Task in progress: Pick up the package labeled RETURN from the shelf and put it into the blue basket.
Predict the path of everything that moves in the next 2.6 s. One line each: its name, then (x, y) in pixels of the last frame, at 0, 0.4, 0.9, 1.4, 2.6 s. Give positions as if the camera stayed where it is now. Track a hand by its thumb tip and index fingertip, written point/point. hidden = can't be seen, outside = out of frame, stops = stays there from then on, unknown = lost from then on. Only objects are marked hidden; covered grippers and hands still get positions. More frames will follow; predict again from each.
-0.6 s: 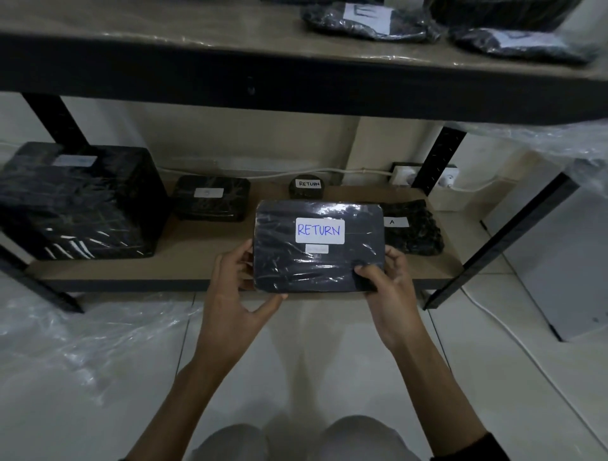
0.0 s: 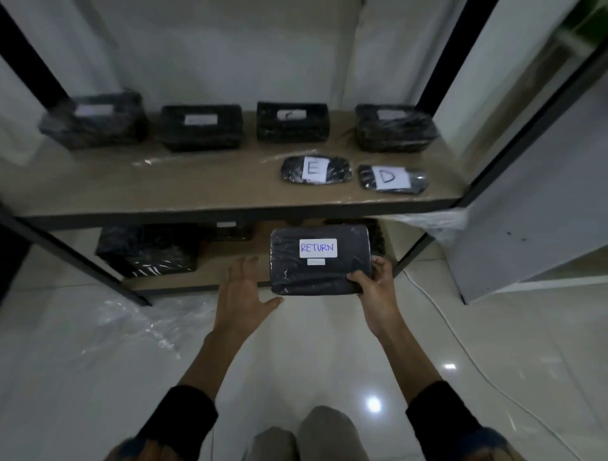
black wrapped package labeled RETURN: (320, 259) (466, 224) outside outside outside
left hand: (283, 296)/(257, 257) (343, 302)/(307, 185) outside outside outside
right hand: (347, 274)/(364, 260) (539, 258)/(574, 238) outside outside outside

